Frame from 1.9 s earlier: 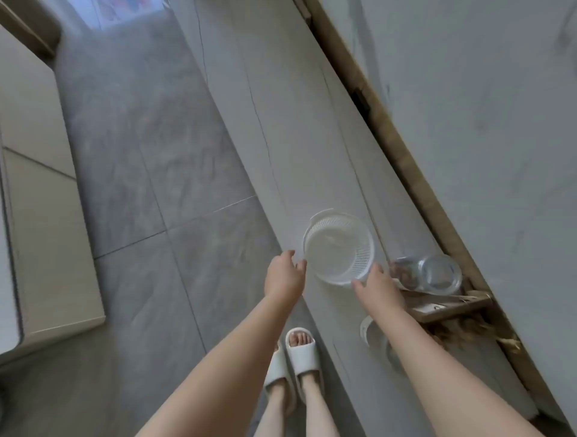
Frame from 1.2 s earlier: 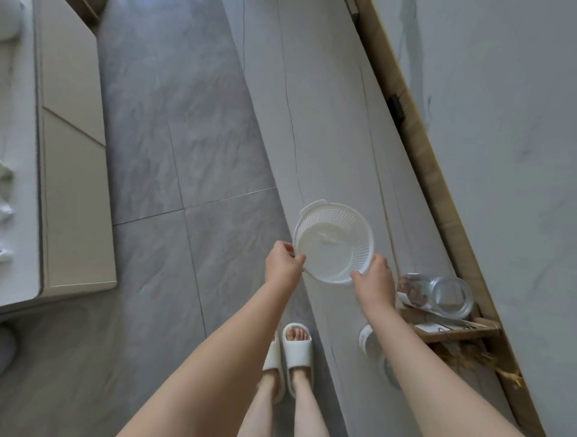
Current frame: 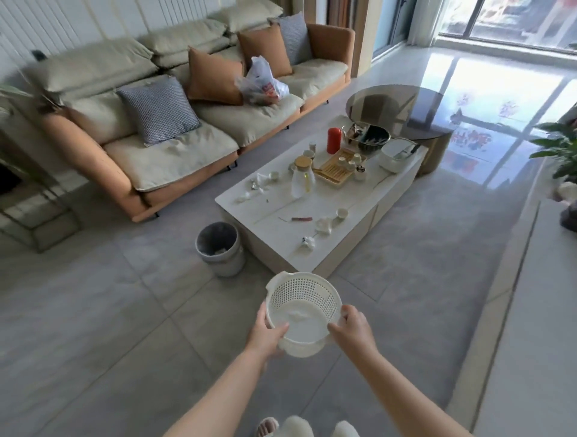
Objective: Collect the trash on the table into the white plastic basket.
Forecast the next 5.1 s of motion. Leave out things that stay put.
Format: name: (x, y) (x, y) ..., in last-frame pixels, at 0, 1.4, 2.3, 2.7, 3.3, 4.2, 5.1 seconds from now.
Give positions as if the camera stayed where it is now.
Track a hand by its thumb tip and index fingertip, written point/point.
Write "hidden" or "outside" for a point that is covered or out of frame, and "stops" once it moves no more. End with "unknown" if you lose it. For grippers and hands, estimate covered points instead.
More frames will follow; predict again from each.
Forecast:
white plastic basket: (303, 311) (203, 211) (161, 164) (172, 156) (192, 152) (228, 160) (235, 162)
small crumpled tissue: (243, 197) (243, 197) (243, 197) (243, 197) (243, 197) (244, 196) (247, 165)
left hand: (288, 325)/(270, 298) (188, 222)/(184, 213) (147, 169)/(149, 162) (158, 155)/(164, 152) (181, 149)/(191, 145) (220, 158)/(231, 156) (227, 160)/(238, 157)
right hand: (332, 324)/(336, 314) (225, 211)/(228, 214) (181, 168)/(185, 169) (187, 164)/(190, 167) (199, 162)/(204, 164) (237, 191)/(244, 194) (242, 160)/(246, 162)

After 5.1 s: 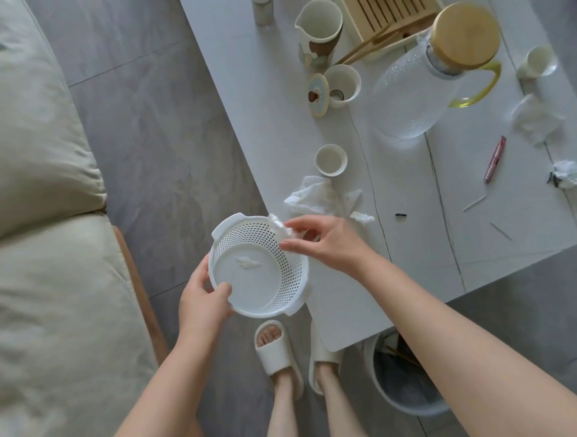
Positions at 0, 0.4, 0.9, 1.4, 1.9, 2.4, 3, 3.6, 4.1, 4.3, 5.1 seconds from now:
white plastic basket: (258, 266) (254, 264) (255, 266) (266, 278) (261, 284) (257, 283) (256, 302) (261, 300) (258, 297) (257, 295) (248, 302)
small crumpled tissue: (280, 228) (260, 253) (262, 256) hidden hidden hidden hidden hidden hidden hidden hidden
large white tissue: (317, 198) (310, 197) (313, 216) (273, 268) (265, 279) (266, 276) (255, 298) (260, 296) (257, 294) (254, 292) (246, 301)
black and white wrapper: (317, 230) (317, 230) (303, 230) (253, 283) (245, 290) (246, 284) (236, 307) (241, 302) (239, 299) (237, 295) hidden
tiny tissue scrap: (362, 218) (362, 218) (362, 218) (362, 218) (357, 233) (411, 206) (381, 265) (300, 287) (359, 264) (295, 272) (277, 292)
dark seed shell: (400, 215) (400, 215) (400, 215) (400, 215) (400, 215) (400, 215) (400, 215) (400, 215) (352, 266) (303, 275) hidden
dark seed shell: hidden hidden hidden (335, 240) (335, 240) (335, 240) (335, 240) (335, 240) (335, 240) (335, 240) (253, 288)
pair of wooden toothpicks: hidden hidden hidden (376, 283) (376, 283) (376, 283) (376, 283) (309, 287) (258, 291) (256, 287) hidden
left hand: (226, 290)/(221, 245) (219, 285)/(218, 240) (221, 290)/(221, 246) (238, 301)/(238, 251) (229, 306)/(230, 262) (225, 304)/(228, 262) (229, 321)/(232, 276) (234, 317)/(234, 273) (229, 310)/(234, 269) (226, 305)/(235, 266) (206, 315)/(218, 269)
right hand: (280, 242)/(282, 228) (320, 204)/(315, 196) (317, 227)/(317, 217) (292, 280)/(291, 256) (361, 231)/(357, 227) (421, 207)/(415, 199) (388, 274)/(384, 260) (302, 291)/(299, 278) (362, 268)/(362, 259) (301, 276)/(297, 267) (280, 301)/(278, 279)

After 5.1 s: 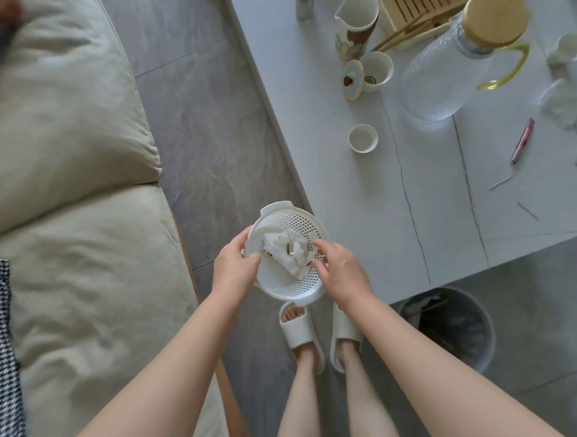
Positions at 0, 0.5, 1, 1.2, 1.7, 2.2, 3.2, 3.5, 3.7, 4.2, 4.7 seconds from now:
white plastic basket: (288, 253) (412, 321) outside outside outside outside outside outside outside outside outside
large white tissue: (287, 251) (406, 323) outside outside outside outside outside outside outside hidden hidden
crumpled tissue ball: outside outside outside outside outside outside outside (562, 117) (557, 124) outside outside
flat stained tissue: (561, 102) (561, 102) (561, 102) (561, 102) (561, 102) (561, 102) (561, 102) (550, 100) (549, 108) outside outside
left hand: (253, 261)/(263, 224) (356, 333)/(376, 270) outside outside outside outside outside outside/(568, 206) outside/(566, 202) outside outside/(563, 219)
right hand: (315, 257)/(312, 240) (511, 315)/(500, 285) outside outside outside outside outside (574, 110)/(565, 112) (570, 119)/(564, 119) outside (542, 148)/(510, 132)

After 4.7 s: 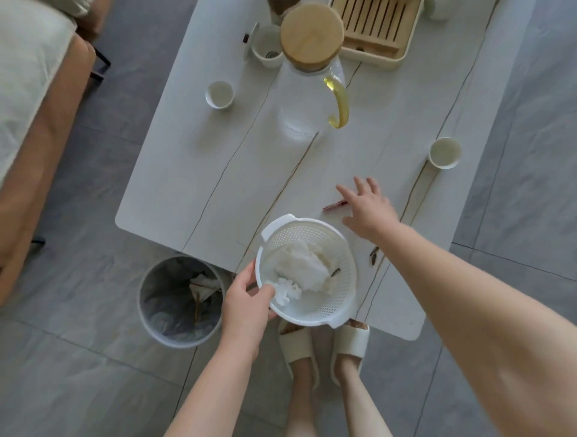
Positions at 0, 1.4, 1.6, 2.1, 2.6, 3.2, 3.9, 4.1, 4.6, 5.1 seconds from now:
white plastic basket: (306, 271) (298, 277) (311, 295) (321, 357) (316, 357) (309, 347) (280, 331) (280, 332) (279, 332) (277, 351)
crumpled tissue ball: (285, 290) (275, 296) (287, 318) (304, 388) (305, 387) (303, 374) (267, 356) (269, 357) (268, 359) (267, 381)
flat stained tissue: (302, 265) (294, 272) (302, 285) (318, 350) (313, 355) (303, 347) (272, 329) (272, 330) (272, 331) (268, 349)
red stick wrapper: (335, 205) (315, 227) (298, 303) (311, 371) (309, 373) (308, 364) (272, 347) (275, 349) (274, 349) (268, 366)
cluster of dark seed shells: (373, 256) (373, 256) (373, 256) (373, 256) (375, 255) (331, 281) (280, 311) (280, 312) (278, 312) (278, 325)
wooden toothpick: (301, 219) (301, 219) (301, 219) (301, 219) (301, 219) (301, 219) (292, 219) (283, 249) hidden hidden
left hand: (271, 288)/(264, 255) (260, 290)/(256, 255) (271, 308)/(264, 271) (288, 384)/(274, 345) (290, 382)/(279, 351) (288, 365)/(276, 340) (252, 347)/(244, 320) (253, 349)/(244, 321) (254, 351)/(243, 324) (247, 370)/(236, 341)
right hand: (349, 214)/(341, 183) (326, 250)/(330, 244) (354, 284)/(354, 274) (419, 281)/(407, 261) (390, 278)/(373, 247) (323, 349)/(305, 316) (303, 248)/(292, 222) (297, 281)/(287, 253) (293, 311)/(276, 288) (294, 340)/(281, 324)

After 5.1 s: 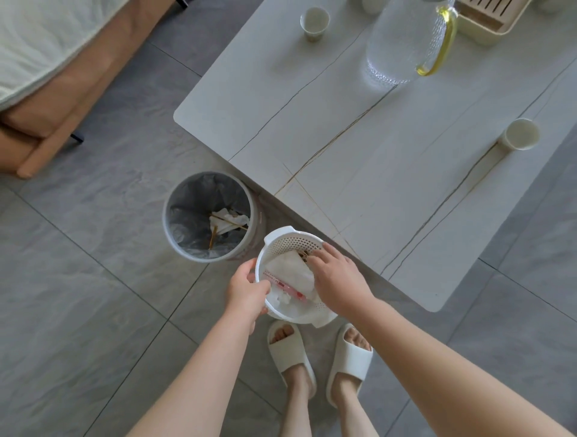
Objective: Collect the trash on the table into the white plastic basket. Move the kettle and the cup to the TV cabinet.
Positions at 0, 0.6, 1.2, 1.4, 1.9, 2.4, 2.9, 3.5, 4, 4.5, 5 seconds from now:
white plastic basket: (298, 277) (368, 306) hidden hidden hidden hidden hidden outside outside outside outside
flat stained tissue: (289, 272) (362, 272) hidden hidden hidden hidden hidden outside outside hidden hidden
red stick wrapper: (286, 287) (346, 305) hidden hidden hidden hidden hidden outside outside hidden hidden
cluster of dark seed shells: (304, 255) (390, 234) hidden hidden hidden hidden hidden outside outside hidden hidden
left hand: (265, 284)/(259, 256) (288, 332)/(265, 265) unknown
right hand: (318, 271)/(306, 255) (465, 311)/(467, 242) unknown

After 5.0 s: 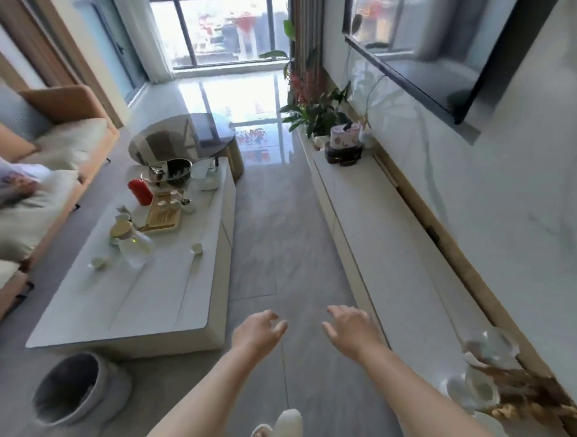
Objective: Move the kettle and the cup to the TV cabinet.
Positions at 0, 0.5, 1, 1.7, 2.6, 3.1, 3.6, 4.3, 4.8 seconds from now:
glass kettle with wooden lid: (131, 244) (131, 244) (131, 244) (131, 244) (131, 241) (135, 233) (169, 213) (275, 222) (349, 243)
left hand: (286, 318)/(278, 314) (167, 307)/(167, 312) (137, 267)/(137, 276) (90, 235)/(93, 239) (119, 226)/(117, 225) (123, 219)/(122, 218) (155, 199)/(154, 196) (267, 206)/(264, 200) (343, 226)/(347, 220)
right hand: (322, 319)/(328, 308) (203, 292)/(213, 281) (165, 248)/(171, 244) (123, 229)/(132, 227) (134, 240)/(138, 242) (140, 232)/(141, 234) (175, 214)/(178, 212) (283, 225)/(285, 223) (357, 250)/(361, 248)

